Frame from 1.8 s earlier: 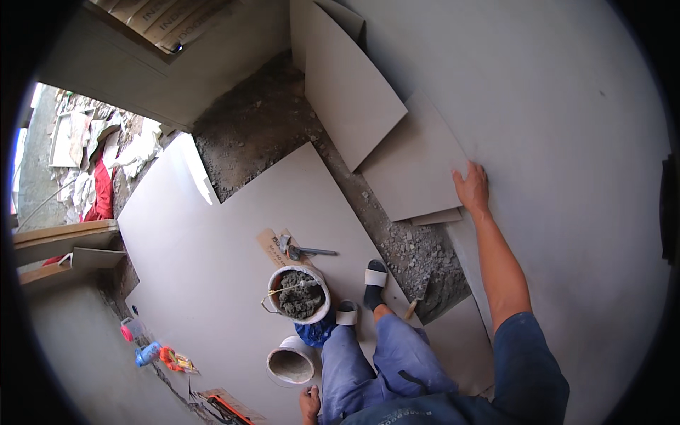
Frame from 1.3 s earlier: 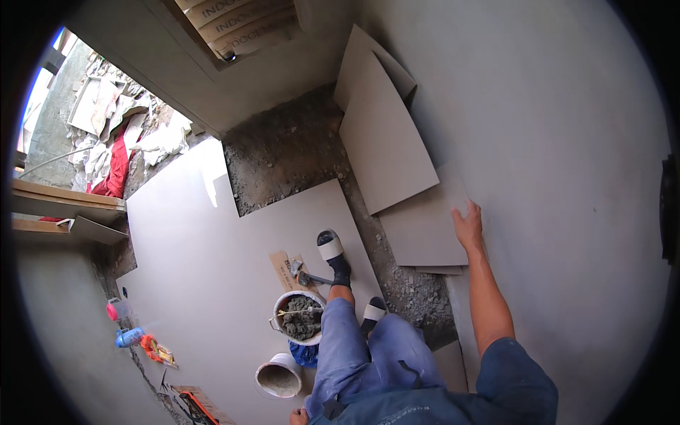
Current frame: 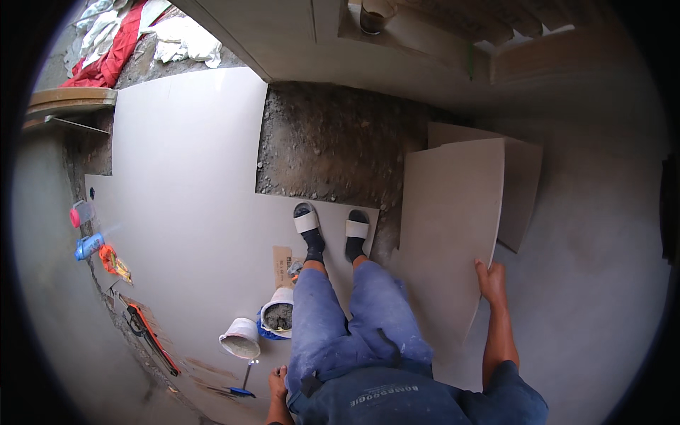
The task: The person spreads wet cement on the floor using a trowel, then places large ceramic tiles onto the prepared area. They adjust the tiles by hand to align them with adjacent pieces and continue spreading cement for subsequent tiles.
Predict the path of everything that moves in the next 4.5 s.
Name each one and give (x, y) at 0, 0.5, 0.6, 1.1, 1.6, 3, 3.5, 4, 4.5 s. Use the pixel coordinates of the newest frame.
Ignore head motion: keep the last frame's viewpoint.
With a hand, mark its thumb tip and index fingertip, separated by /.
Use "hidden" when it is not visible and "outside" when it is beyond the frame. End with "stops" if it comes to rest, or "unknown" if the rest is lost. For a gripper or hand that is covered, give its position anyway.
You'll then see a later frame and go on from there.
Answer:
large beige ceramic tile: (452, 223) (383, 153) (360, 143) (336, 98) (344, 95) (357, 105) stops
left hand: (283, 366)/(285, 371) (278, 361)/(280, 365) (281, 368)/(283, 371) (291, 369)/(294, 375) (259, 359)/(260, 367) (260, 250)/(253, 239) (231, 167)/(222, 158) (292, 194)/(281, 177) (347, 254)/(339, 235)
right hand: (479, 261)/(478, 265) (434, 179)/(445, 180) (400, 148)/(411, 146) (366, 84)/(380, 80) (357, 64)/(364, 54) (314, 371)/(309, 370) (271, 344)/(267, 340) (248, 347)/(242, 341) (277, 357)/(272, 351)

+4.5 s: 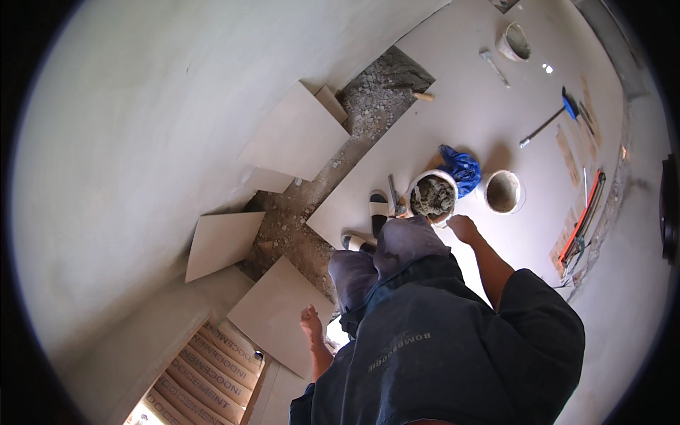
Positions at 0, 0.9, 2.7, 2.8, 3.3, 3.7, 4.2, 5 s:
beige ceramic tile with cut edge: (297, 136) (297, 136) (297, 136) (294, 145) (305, 156) (259, 208) (234, 258) (225, 265)
left hand: (310, 307)/(312, 308) (275, 233)/(275, 240) (377, 219)/(369, 232) (376, 217)/(368, 231) (366, 216)/(362, 229) (358, 216)/(356, 228) stops
right hand: (447, 225)/(449, 226) (443, 245)/(444, 249) (285, 126)/(273, 111) (285, 125)/(273, 111) (299, 144)/(298, 135) (241, 204)/(242, 195) (219, 263)/(218, 254) (210, 259)/(199, 253)

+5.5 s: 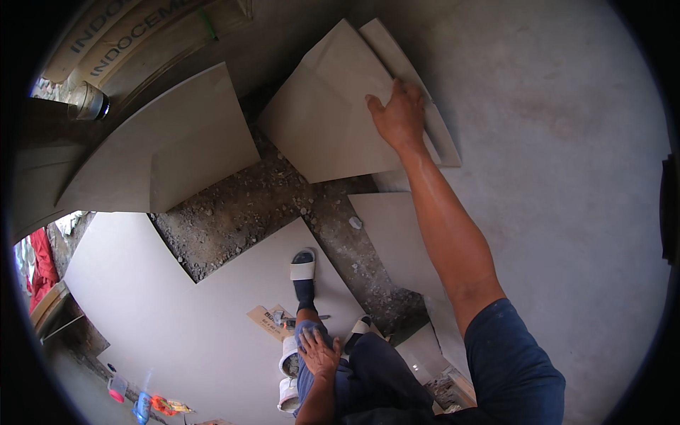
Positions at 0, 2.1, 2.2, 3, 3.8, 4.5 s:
beige ceramic tile with cut edge: (329, 109) (338, 201) stops
left hand: (336, 340)/(314, 330) (331, 414)/(314, 412) (332, 411)/(317, 409) (326, 422)/(316, 419) (319, 407)/(307, 401) (371, 383)/(359, 376)
right hand: (370, 99)/(396, 83) (466, 372)/(465, 367) (468, 369)/(468, 364) (449, 384)/(451, 378) (420, 396)/(420, 392) (422, 291)/(423, 285)

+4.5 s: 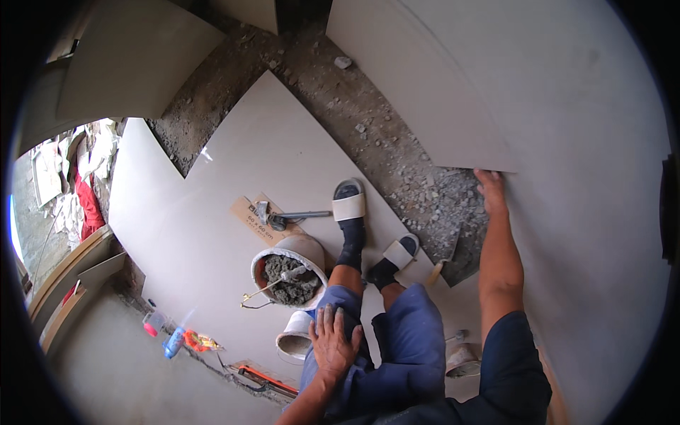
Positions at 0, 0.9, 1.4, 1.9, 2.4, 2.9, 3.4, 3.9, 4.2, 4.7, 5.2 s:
narrow beige ceramic tile: (420, 90) (394, 31) (374, 29) (381, 5) (402, 26) (382, 91) stops
wooden-handled trowel: (443, 262) (443, 262) (443, 262) (443, 262) (443, 262) (443, 262) (443, 262) (460, 237) (444, 130) (429, 157) (452, 169)
left hand: (359, 330)/(341, 311) (369, 315)/(352, 300) unknown
right hand: (477, 170)/(483, 168) (458, 24)/(471, 36) outside outside outside (499, 237)/(510, 226) (437, 295)/(445, 293) (447, 256)/(457, 253) (441, 155)/(451, 153) (430, 179)/(441, 175) (442, 188)/(453, 185)

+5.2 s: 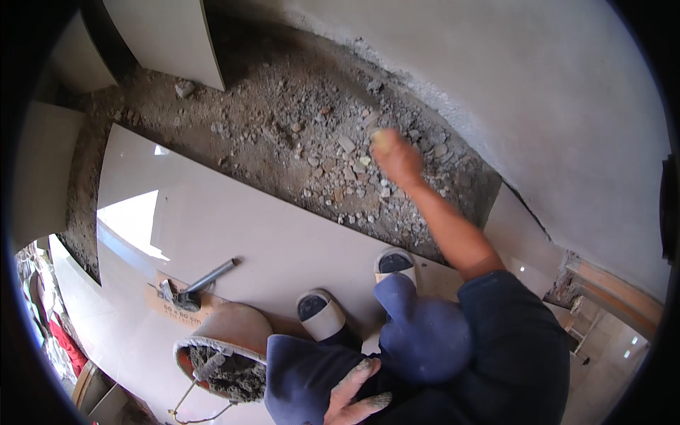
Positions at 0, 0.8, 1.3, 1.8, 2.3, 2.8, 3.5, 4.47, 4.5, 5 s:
wooden-handled trowel: (367, 112) (316, 117) (409, 231) (332, 162) (237, 214) (202, 306) (464, 144) (483, 163) (488, 166) (592, 123)
white cement bucket with wire handle: (225, 356) (225, 356) (225, 356) (225, 356) (233, 361) (237, 362) (340, 187) (392, 183) (399, 185) (460, 177)
left hand: outside/(377, 398) outside/(353, 409) outside/(398, 398) outside (205, 393)/(202, 391) (185, 386)/(200, 382) (353, 251)/(344, 250) (356, 193)/(336, 172) (369, 205)/(344, 172) (443, 311)/(368, 185)
right hand: (370, 147)/(384, 135) (335, 173)/(348, 163) (407, 247)/(415, 236) (376, 179)/(378, 162) (307, 244)/(307, 225) (257, 342)/(244, 321) (428, 173)/(428, 153) (455, 191)/(463, 181) (457, 193)/(465, 183) (471, 203)/(479, 188)

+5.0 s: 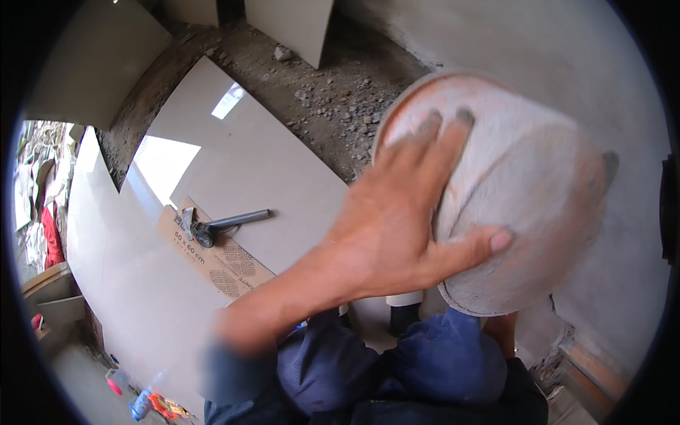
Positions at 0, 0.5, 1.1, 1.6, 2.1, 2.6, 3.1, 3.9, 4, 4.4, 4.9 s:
wooden-handled trowel: (609, 168) (498, 127) (66, 268) (356, 63) (503, 222) (467, 210) (472, 233) (468, 231) (476, 231) (491, 239) (501, 251)
white cement bucket with wire handle: (494, 191) (391, 131) (153, 249) (132, 285) (147, 309) (203, 322) hidden hidden hidden hidden hidden
left hand: (480, 238)/(441, 131) (310, 135)/(320, 127) (191, 276)/(210, 237) (150, 295)/(159, 284) (162, 299)/(170, 288) (255, 123)/(237, 104) (318, 149)/(310, 128) (320, 150)/(309, 122) (315, 152)/(302, 124) (304, 147)/(284, 122) (310, 153)/(293, 126)
right hand: (497, 227)/(506, 217) (477, 163)/(482, 164) (75, 293)/(86, 269) (407, 127)/(414, 95) (505, 239)/(505, 238) (463, 238)/(459, 250) (476, 279)/(480, 278) (471, 259)/(466, 271) (478, 259)/(469, 271) (487, 271)/(493, 278) (495, 271)/(496, 275)

